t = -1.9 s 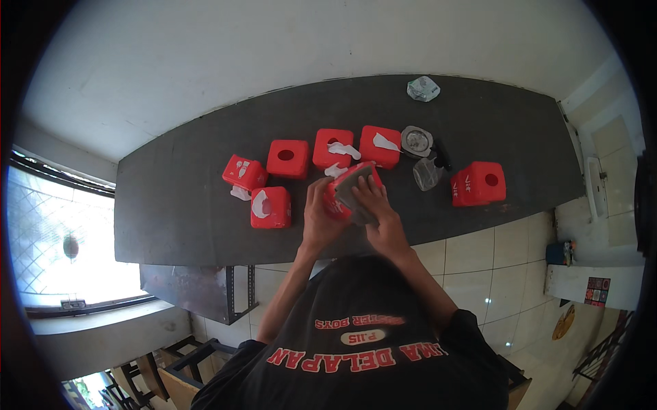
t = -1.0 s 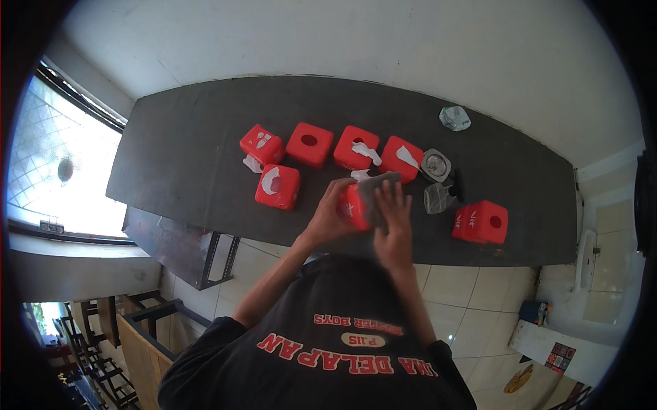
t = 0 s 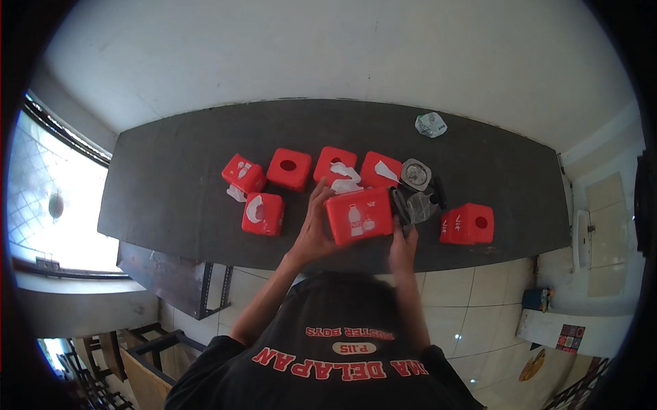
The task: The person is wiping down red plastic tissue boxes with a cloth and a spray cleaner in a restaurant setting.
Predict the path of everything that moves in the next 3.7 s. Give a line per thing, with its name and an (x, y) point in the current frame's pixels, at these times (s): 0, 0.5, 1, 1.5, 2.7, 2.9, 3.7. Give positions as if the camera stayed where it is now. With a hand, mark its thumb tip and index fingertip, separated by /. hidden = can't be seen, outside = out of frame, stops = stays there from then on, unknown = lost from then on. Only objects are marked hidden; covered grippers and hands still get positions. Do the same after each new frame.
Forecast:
red plastic tissue box: (359, 215) (343, 200) (350, 213) (346, 211) (349, 212) (353, 212) (346, 227)
gray cleaning cloth: (400, 209) (348, 219) (368, 203) (395, 213) (389, 248) stops
left hand: (354, 238)/(336, 189) (336, 223)/(326, 182) (350, 230)/(338, 188) (342, 231)/(326, 188) (343, 227)/(329, 190) (346, 227)/(331, 190) (340, 241)/(332, 208)
right hand: (398, 215)/(396, 206) (362, 236)/(353, 213) (373, 217)/(367, 193) (396, 231)/(391, 207) (454, 266)/(455, 235) (516, 273)/(516, 198) (389, 238)/(402, 229)

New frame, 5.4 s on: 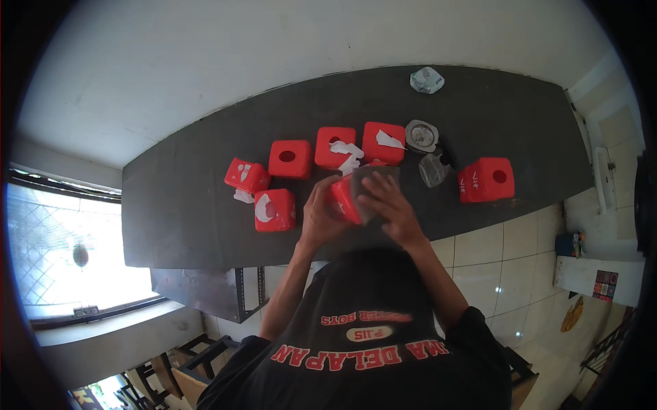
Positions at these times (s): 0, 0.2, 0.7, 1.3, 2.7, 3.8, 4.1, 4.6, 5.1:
red plastic tissue box: (355, 195) (358, 196) (360, 176) (347, 188) (346, 186) (351, 183) (330, 168) (346, 162) (357, 194)
gray cleaning cloth: (372, 190) (394, 179) (340, 208) (413, 164) (374, 177) (378, 175) (371, 212) (364, 178) (410, 167)
left hand: (354, 213)/(337, 176) (355, 219)/(333, 182) (345, 201)/(327, 170) (350, 212)/(324, 173) (351, 207)/(320, 171) (348, 201)/(329, 171) (328, 187)/(310, 165) (346, 191)/(326, 165) (353, 223)/(330, 179)
right hand: (375, 217)/(354, 196) (393, 195)/(386, 168) (353, 229)/(326, 222) (414, 174)/(416, 162) (379, 192)/(375, 164) (387, 193)/(377, 162) (384, 228)/(360, 206) (378, 201)/(358, 172) (407, 176)/(407, 164)

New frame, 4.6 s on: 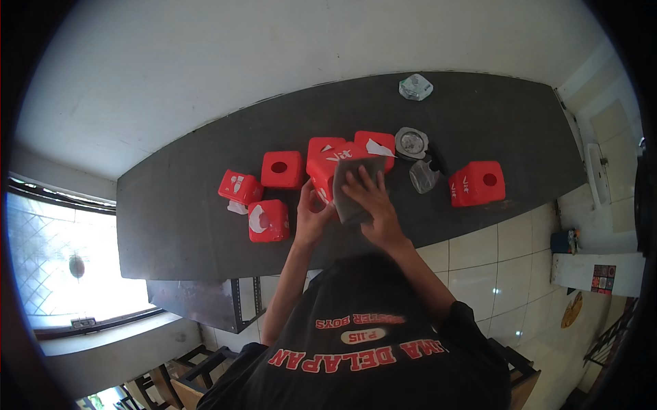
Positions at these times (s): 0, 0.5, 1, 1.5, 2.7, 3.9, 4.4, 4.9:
red plastic tissue box: (338, 172) (350, 203) (346, 198) (345, 206) (394, 218) (493, 169) (495, 173) (498, 175)
gray cleaning cloth: (355, 188) (402, 175) (380, 192) (404, 204) (412, 231) (508, 209) (505, 217) (432, 243)
left hand: (338, 201)/(318, 175) (347, 232)/(322, 190) (341, 224)/(324, 186) (343, 231)/(330, 193) (386, 238)/(379, 199) (480, 228)/(481, 171) (479, 227)/(480, 171) (394, 222)/(384, 189)
right hand: (370, 209)/(350, 182) (398, 184)/(398, 172) (384, 203)/(378, 180) (409, 195)/(408, 182) (406, 225)/(416, 212) (505, 196)/(513, 184) (505, 203)/(515, 192) (431, 224)/(432, 223)

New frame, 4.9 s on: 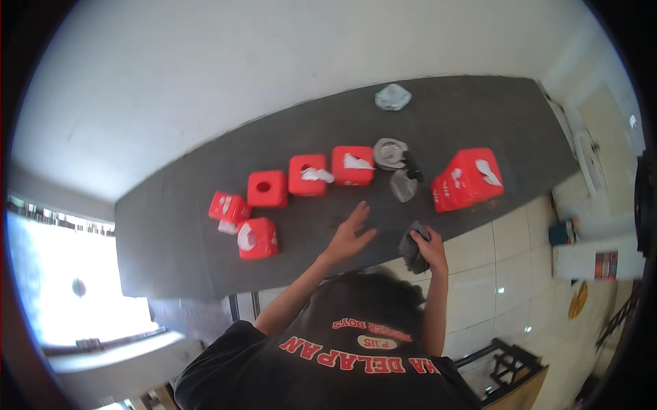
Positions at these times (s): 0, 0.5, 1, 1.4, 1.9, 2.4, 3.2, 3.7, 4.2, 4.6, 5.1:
gray cleaning cloth: (415, 248) (329, 242) (296, 251) (345, 237) (317, 213) (347, 236) (353, 242) (319, 209) (346, 255) (329, 209) (323, 252)
red plastic tissue box: (258, 238) (258, 238) (266, 234) (310, 223) (315, 223) (310, 222) (307, 222) stops
left hand: (373, 232)/(361, 200) (283, 256)/(267, 246) (267, 253)/(258, 247) (313, 247)/(297, 235) (315, 243)/(295, 210) (314, 239)/(290, 214) (318, 243)/(288, 213) (309, 243)/(285, 205) (313, 239)/(280, 206) (309, 250)/(288, 212) (307, 246)/(286, 218)
right hand: (411, 230)/(413, 229) (319, 243)/(321, 232) (287, 255)/(284, 229) (339, 240)/(335, 217) (332, 212)/(313, 200) (354, 236)/(331, 226) (365, 243)/(340, 233) (335, 217)/(313, 206) (357, 253)/(336, 248) (340, 216)/(324, 204) (338, 255)/(315, 252)

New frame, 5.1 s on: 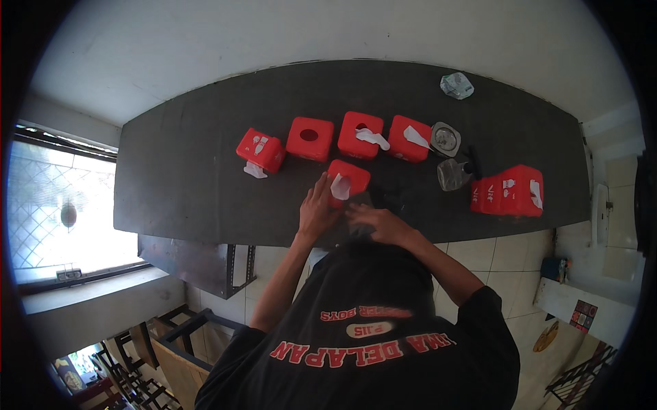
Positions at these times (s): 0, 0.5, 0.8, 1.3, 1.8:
gray cleaning cloth: (360, 220) (378, 172) (373, 203) (383, 181) (369, 201)
left hand: (341, 209)/(329, 174) (343, 211)/(335, 167) (345, 212)/(333, 167) (354, 206)/(327, 164) (343, 201)/(332, 159)
right hand: (374, 228)/(352, 218) (390, 185)/(373, 168) (386, 219)/(366, 202) (392, 191)/(377, 175) (379, 218)/(361, 202)

